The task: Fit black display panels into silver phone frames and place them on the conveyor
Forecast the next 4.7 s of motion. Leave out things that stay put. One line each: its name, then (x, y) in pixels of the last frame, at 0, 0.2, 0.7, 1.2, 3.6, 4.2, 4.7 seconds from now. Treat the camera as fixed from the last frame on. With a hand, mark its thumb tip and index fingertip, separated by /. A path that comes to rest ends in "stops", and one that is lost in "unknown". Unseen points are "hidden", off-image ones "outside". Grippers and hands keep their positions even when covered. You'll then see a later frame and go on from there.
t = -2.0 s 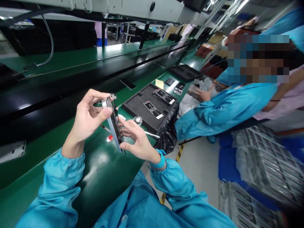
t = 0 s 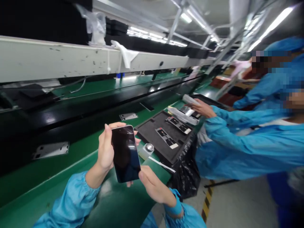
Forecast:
silver phone with black display: (125, 153) (125, 155) (123, 152) (118, 144) (140, 109) stops
silver phone frame: (128, 117) (128, 117) (128, 117) (128, 117) (128, 117) (115, 130) (105, 139)
black display panel: (166, 137) (166, 137) (166, 137) (166, 137) (168, 132) (170, 128) (174, 132)
left hand: (109, 121)/(126, 126) (104, 122)/(124, 126) (108, 129)/(119, 123) (101, 116)/(107, 117) (143, 101)/(146, 101) unknown

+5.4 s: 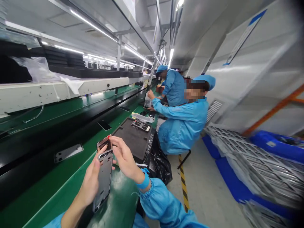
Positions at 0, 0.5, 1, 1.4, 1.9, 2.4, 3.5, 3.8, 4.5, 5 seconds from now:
silver phone frame: (103, 179) (106, 164) (70, 163) (86, 174) (85, 178) (82, 174) (66, 182) (77, 178) (87, 170) (86, 173)
black display panel: (105, 146) (107, 147) (64, 135) (93, 142) (119, 151) (116, 163) (114, 167) (114, 168) (97, 170) (95, 170)
clear film with red tab: (110, 137) (111, 143) (99, 184) hidden hidden hidden hidden hidden hidden hidden
left hand: (98, 158)/(106, 148) (106, 169)/(108, 149) (50, 148)/(69, 136) (74, 148)/(88, 143) (67, 152)/(87, 142) (58, 160)/(82, 144) (36, 183)/(61, 154) (59, 175)/(70, 152) (83, 158)/(82, 147) (88, 159)/(83, 149)
right hand: (113, 147)/(109, 140) (114, 142)/(113, 148) (96, 186)/(98, 188) (104, 157)/(97, 162) (129, 152)/(113, 158) (125, 188)/(114, 162) unknown

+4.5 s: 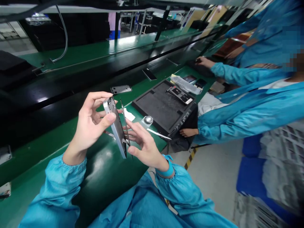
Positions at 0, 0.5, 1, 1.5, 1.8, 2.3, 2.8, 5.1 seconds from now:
silver phone frame: (116, 128) (115, 130) (115, 128) (127, 142) (130, 152) (126, 146) (108, 139) (153, 71)
black display panel: (125, 129) (122, 127) (118, 127) (127, 142) (130, 152) (126, 146) (108, 139) (153, 71)
black display panel: hidden hidden hidden (192, 90) (192, 90) (192, 90) (192, 90) (184, 87)
left hand: (115, 114)/(111, 98) (121, 116)/(113, 101) (119, 113)/(113, 100) (113, 103)/(134, 113) (126, 119)/(142, 122) (99, 98)/(118, 105) (62, 94)/(96, 95) (133, 57)/(133, 62)
right hand: (126, 151)/(121, 119) (122, 154)/(120, 119) (117, 148)/(115, 116) (142, 114)/(122, 118) (141, 120)/(130, 135) (138, 120)/(127, 132) (125, 152)/(130, 162) (184, 87)/(186, 86)

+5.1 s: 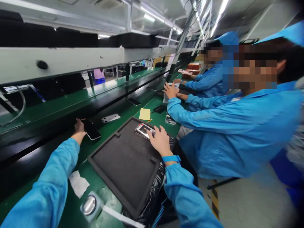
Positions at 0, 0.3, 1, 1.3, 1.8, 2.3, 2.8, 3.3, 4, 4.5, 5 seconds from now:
silver phone frame: (90, 129) (101, 125) (97, 124) stops
black display panel: (90, 129) (101, 125) (97, 124) stops
silver phone frame: (111, 118) (111, 118) (111, 118) (115, 112) (81, 143) (76, 139) (79, 138) (90, 154) (92, 195) (110, 183) (111, 180)
black display panel: (146, 131) (146, 131) (145, 130) (144, 129) (142, 132) (140, 135) (114, 162) (117, 163) outside outside outside
stack of display panels: (146, 133) (146, 133) (144, 131) (142, 131) (136, 136) (128, 145) (93, 181) outside stops
left hand: (84, 111)/(88, 113) (95, 118)/(91, 118) (116, 114)/(112, 111) (108, 115)/(101, 103) (34, 152)/(29, 135) outside outside outside outside/(20, 213) outside outside
right hand: (147, 130)/(152, 127) (147, 137)/(153, 130) stops

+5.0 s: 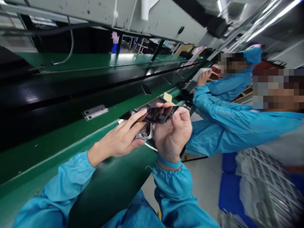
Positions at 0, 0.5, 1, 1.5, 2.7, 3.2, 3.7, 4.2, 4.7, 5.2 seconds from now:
silver phone frame: (143, 132) (130, 119) (110, 126) (116, 124) (117, 134) (112, 123) (123, 130) (117, 126) (121, 140) (129, 152)
black display panel: (151, 115) (131, 104) (127, 97) (132, 93) (162, 133) (138, 139) (139, 130) (123, 123) (121, 140) (129, 152)
clear film with red tab: (174, 113) (162, 118) (114, 150) hidden hidden hidden hidden hidden hidden hidden
left hand: (145, 149)/(151, 121) (128, 122)/(134, 105) (99, 99)/(125, 99) (106, 100)/(130, 102) (99, 108)/(121, 95) (99, 100)/(107, 85) (123, 121)/(119, 100) (125, 122)/(122, 102) (113, 107)/(133, 112) (134, 123)/(147, 125)
right hand: (173, 113)/(170, 118) (164, 115)/(160, 122) (114, 148)/(115, 149) (150, 130)/(138, 127) (159, 164)/(155, 135) (143, 165)/(139, 139) (135, 159)/(140, 124) (123, 156)/(125, 120) (144, 127)/(130, 108) (151, 128)/(138, 144)

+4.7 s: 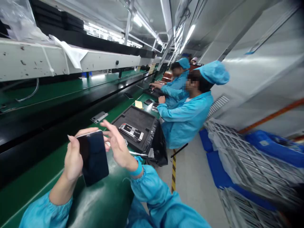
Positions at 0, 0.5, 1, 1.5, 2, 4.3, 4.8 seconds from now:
silver phone frame: (94, 158) (98, 169) (95, 168) (62, 157) (75, 154) (101, 114) (101, 114)
black display panel: (94, 158) (98, 169) (95, 168) (62, 157) (75, 154) (101, 114) (101, 114)
silver phone frame: (99, 117) (99, 117) (99, 117) (99, 117) (99, 117) (99, 117) (145, 93)
left hand: (71, 133)/(97, 131) (94, 140)/(110, 137) (94, 140)/(107, 138) (18, 128)/(56, 125) (39, 129)/(68, 125) (102, 109)/(92, 106) (121, 107)/(115, 103)
right hand: (106, 140)/(97, 126) (107, 141)/(109, 157) (111, 136)/(108, 156) (98, 174)/(99, 191) (98, 168)/(106, 182) unknown

